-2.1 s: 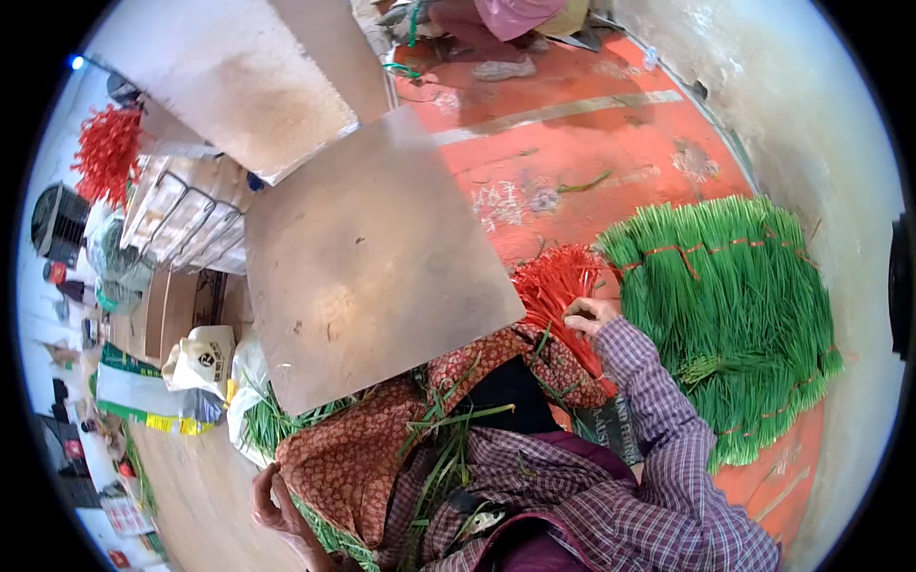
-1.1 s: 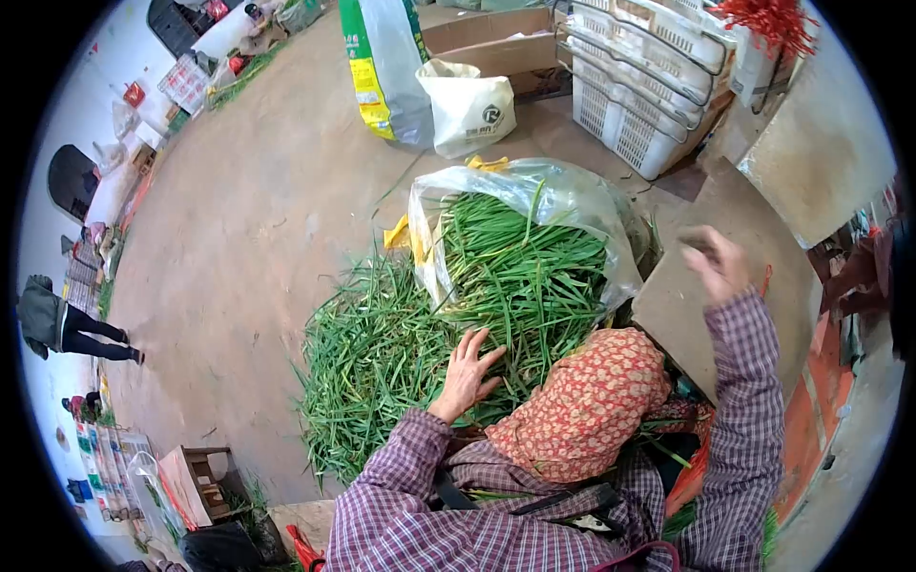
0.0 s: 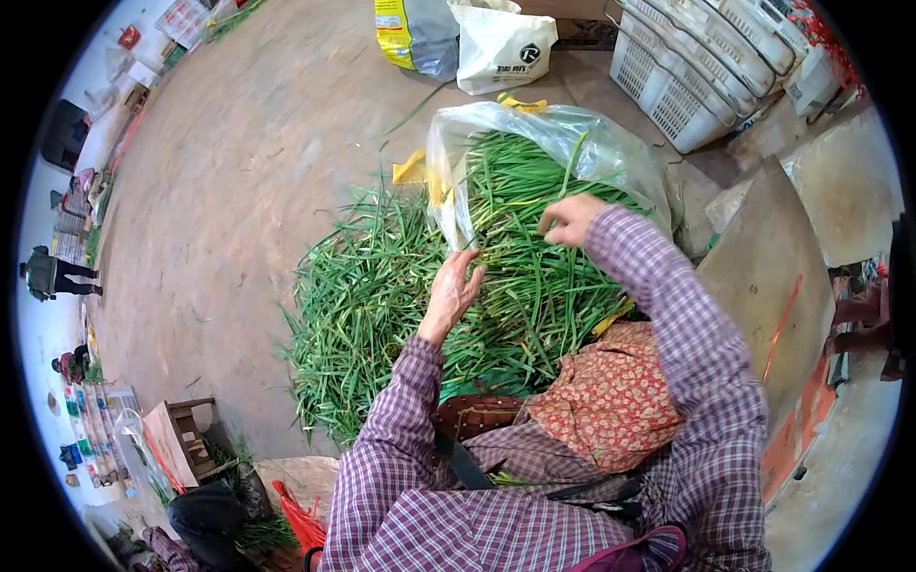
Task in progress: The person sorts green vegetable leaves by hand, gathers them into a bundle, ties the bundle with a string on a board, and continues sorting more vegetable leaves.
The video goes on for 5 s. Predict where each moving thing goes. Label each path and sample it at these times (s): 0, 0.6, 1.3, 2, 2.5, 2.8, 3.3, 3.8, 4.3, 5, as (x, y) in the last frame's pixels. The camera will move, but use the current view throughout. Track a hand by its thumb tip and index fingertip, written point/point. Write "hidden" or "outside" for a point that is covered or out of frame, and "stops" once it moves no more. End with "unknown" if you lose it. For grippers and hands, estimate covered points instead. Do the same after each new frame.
large bunch of green leaves: hidden (558, 283) (558, 283) (558, 283) (558, 283) (548, 295) (563, 303) (510, 421) (426, 524) (332, 447)
left hand: (483, 270)/(477, 253) (487, 297)/(486, 285) (491, 257)/(476, 259) (512, 301)/(506, 303) (508, 315)/(510, 306) (502, 302)/(513, 307) (528, 290)/(548, 243) (406, 245)/(411, 226) (435, 399)/(469, 345) (369, 436)/(371, 400)
right hand: (551, 236)/(545, 227) (540, 323)/(521, 306) (551, 305)/(543, 282) (551, 329)/(536, 271) (541, 352)/(504, 295) (537, 327)/(515, 296) (535, 356)/(511, 334) (519, 331)/(502, 272) (501, 343)/(421, 285) (413, 278)/(383, 303)

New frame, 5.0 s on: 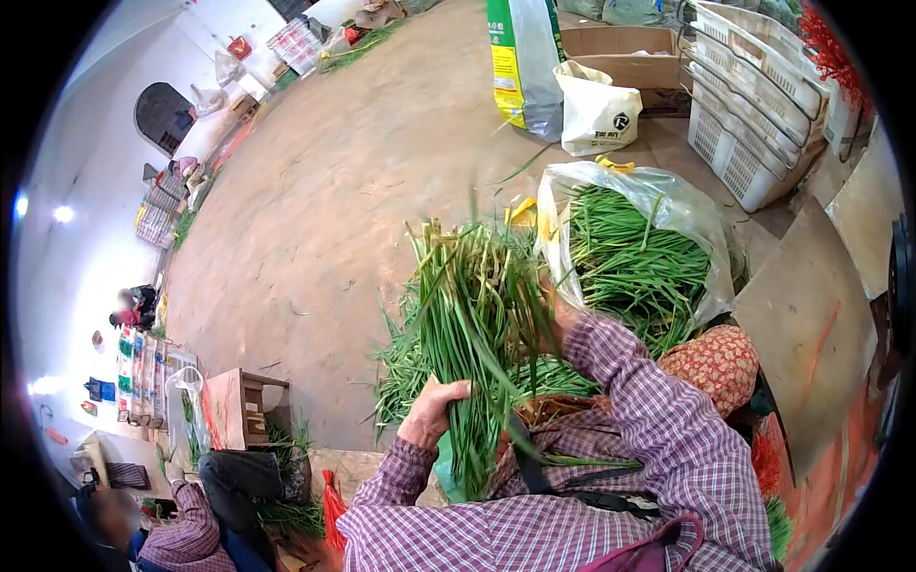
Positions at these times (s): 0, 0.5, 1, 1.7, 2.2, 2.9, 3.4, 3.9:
large bunch of green leaves: (472, 336) (491, 330) (467, 334) (482, 299) (460, 305) (454, 308) (472, 317) (480, 314)
left hand: (470, 389)/(476, 365) (494, 382)/(490, 351) (447, 377)/(450, 352) (458, 339)/(449, 313) (429, 341)/(438, 295) (428, 336)/(443, 296) (461, 332)/(482, 284) (458, 333)/(478, 285)
right hand: (534, 262)/(501, 291) (489, 349)/(524, 273) (591, 303)/(593, 303) (517, 303)/(544, 278) (563, 298)/(571, 266) (598, 299)/(606, 281) (517, 322)/(522, 306) (534, 317)/(546, 306)

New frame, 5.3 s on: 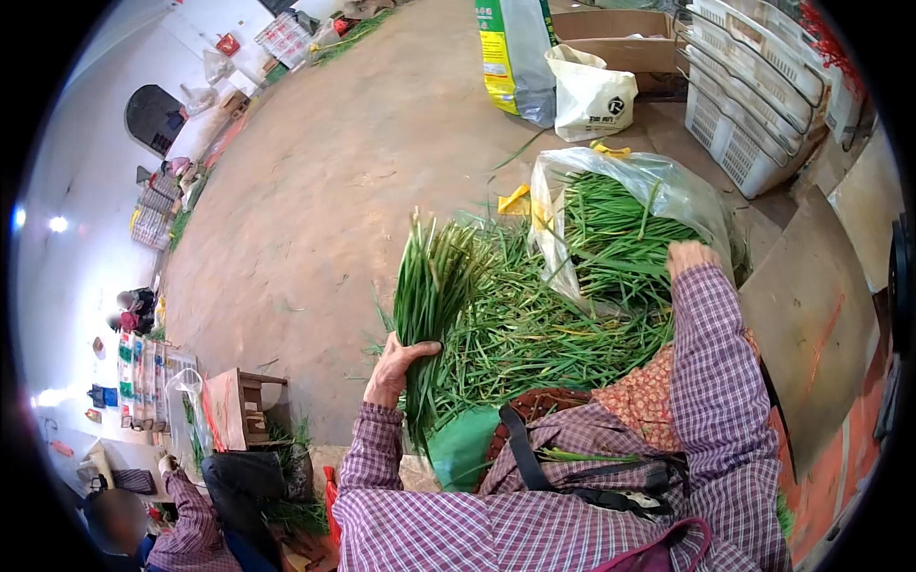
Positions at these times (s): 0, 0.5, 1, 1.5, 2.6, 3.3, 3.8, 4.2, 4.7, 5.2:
large bunch of green leaves: (429, 312) (467, 323) (464, 326) (476, 332) (453, 314) (442, 318) (443, 322) (450, 325) (457, 325) (440, 331)
left hand: (438, 349)/(435, 327) (472, 367)/(472, 334) (471, 372)/(470, 344) (482, 374)/(490, 353) (469, 348)/(469, 320) (442, 354)/(455, 341) (442, 363)/(457, 346) (449, 364)/(464, 352) (454, 364)/(468, 357) (437, 367)/(452, 361)
right hand: (666, 262)/(673, 260) (530, 252)/(536, 237) (582, 230)/(594, 222) (519, 299)/(539, 278) (518, 266)/(499, 220) (593, 236)/(583, 235) (634, 241)/(620, 224) (546, 273)/(540, 237) (538, 270)/(532, 257) (636, 184)/(636, 185)

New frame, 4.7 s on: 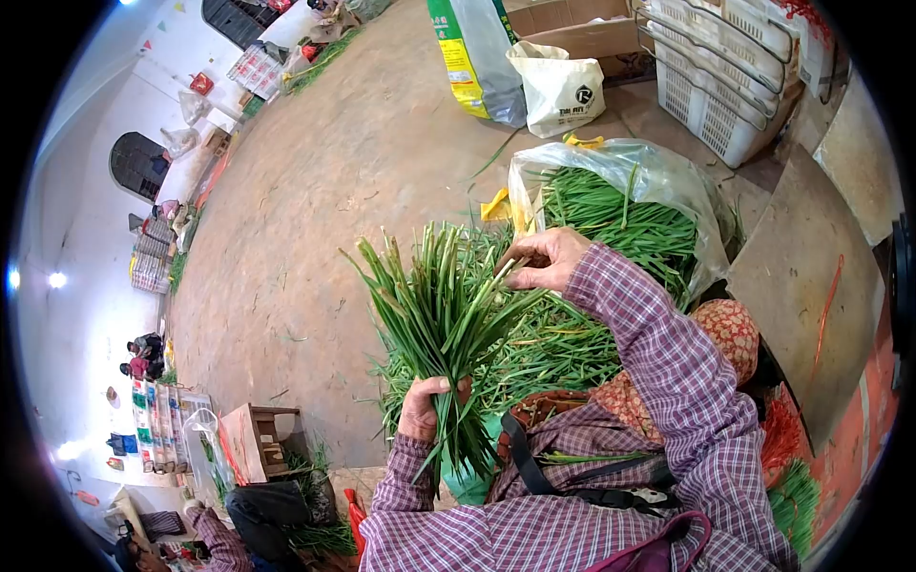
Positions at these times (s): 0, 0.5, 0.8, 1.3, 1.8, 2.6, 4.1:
large bunch of green leaves: (442, 343) (427, 351) (428, 348) (425, 350) (419, 348) (463, 346) (467, 337)
left hand: (443, 381)/(457, 373) (428, 386)/(444, 378) (431, 383)/(442, 376) (424, 383)/(438, 378) (418, 381)/(429, 375) (481, 379)/(489, 359) (486, 374)/(499, 350)
right hand: (510, 281)/(504, 269) (601, 178)/(602, 179) (524, 270)/(528, 249) (563, 226)/(574, 220) (511, 297)/(512, 312) (495, 260)/(493, 263) (498, 274)/(504, 275)

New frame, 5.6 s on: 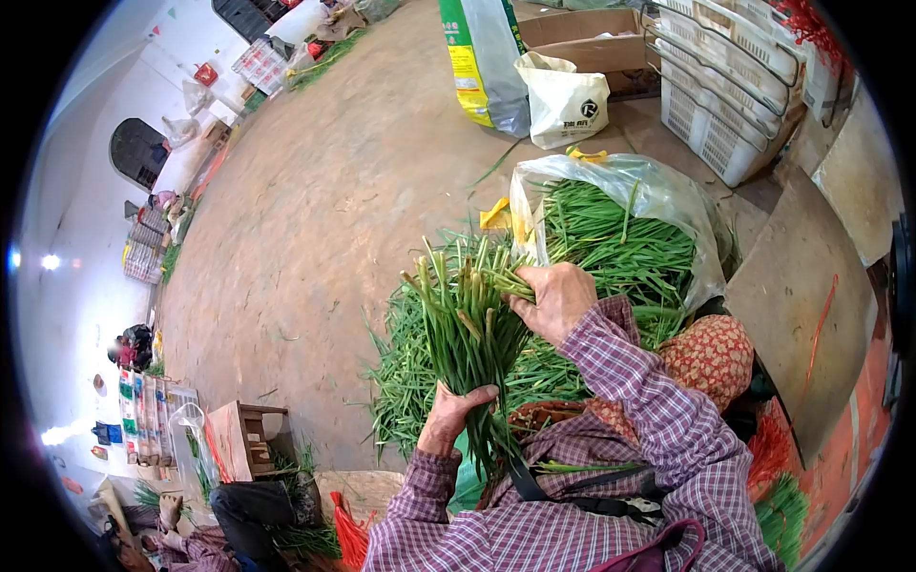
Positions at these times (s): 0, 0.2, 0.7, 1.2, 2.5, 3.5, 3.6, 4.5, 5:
large bunch of green leaves: (467, 350) (467, 351) (447, 361) (448, 356) (434, 357) (501, 343) (508, 328) (568, 336) (539, 321)
small bunch of green leaves: (518, 300) (528, 294) (563, 269) (588, 306) (630, 291) hidden hidden (638, 364) (629, 379)
left hand: (494, 389)/(489, 373) (488, 391)/(484, 374) (467, 395)/(463, 379) (475, 389)/(468, 373) (451, 383)/(465, 369) (516, 379)/(518, 362) (520, 368)/(524, 355) (540, 345)/(561, 347) (531, 338)/(552, 341)
right hand: (508, 300)/(524, 288) (532, 270)/(544, 266) (544, 261)/(552, 244) (530, 263)/(533, 265) (547, 306)/(536, 288) (548, 262)/(544, 254) (568, 258)/(560, 251) (643, 288)/(628, 275) (650, 306)/(636, 290)

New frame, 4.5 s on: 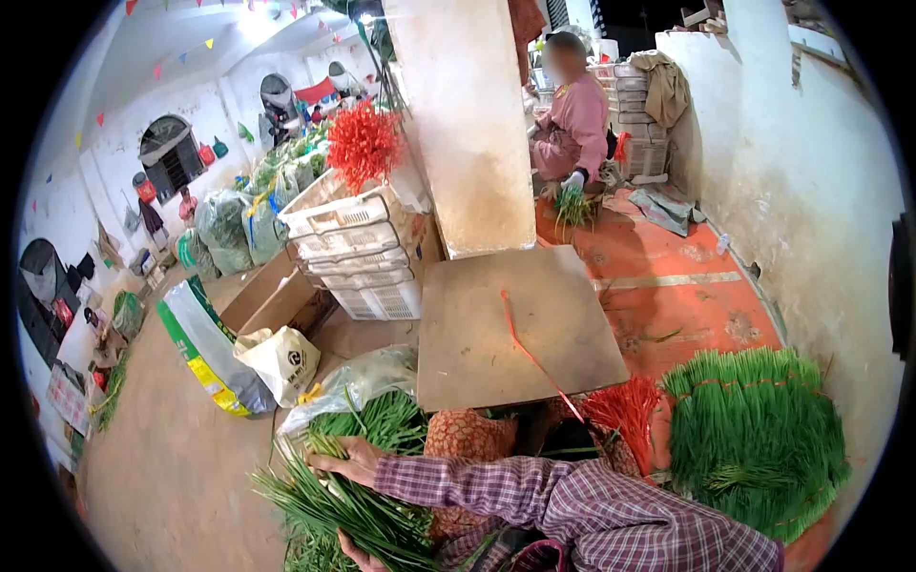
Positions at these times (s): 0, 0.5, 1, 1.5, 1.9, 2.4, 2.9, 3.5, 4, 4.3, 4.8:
large bunch of green leaves: (351, 512) (322, 516) (288, 543) (290, 535) (299, 541) (271, 498) (291, 494) (292, 525) (289, 547) (311, 539) (317, 536)
small bunch of green leaves: (358, 493) (380, 504) (411, 456) (459, 354) (423, 405) (351, 492) (351, 500) (348, 492) (362, 438) (352, 512) (341, 507)
left hand: (341, 528)/(355, 521) (327, 528)/(342, 521) (293, 554)/(305, 549) (308, 546)/(318, 546) (307, 543)/(310, 533) (299, 496)/(289, 483) (316, 492)/(311, 488) (316, 535)/(306, 516) (320, 564)/(314, 545) (339, 556)/(335, 537) (338, 545)/(343, 531)
right hand: (312, 460)/(309, 459) (341, 463)/(332, 461) (420, 366)/(410, 377) (510, 279)/(500, 273) (439, 315)/(428, 315) (314, 452)/(314, 447) (315, 476)/(313, 470) (298, 454)/(305, 452) (335, 394)/(343, 396) (293, 477)/(294, 470) (289, 473)/(293, 471)

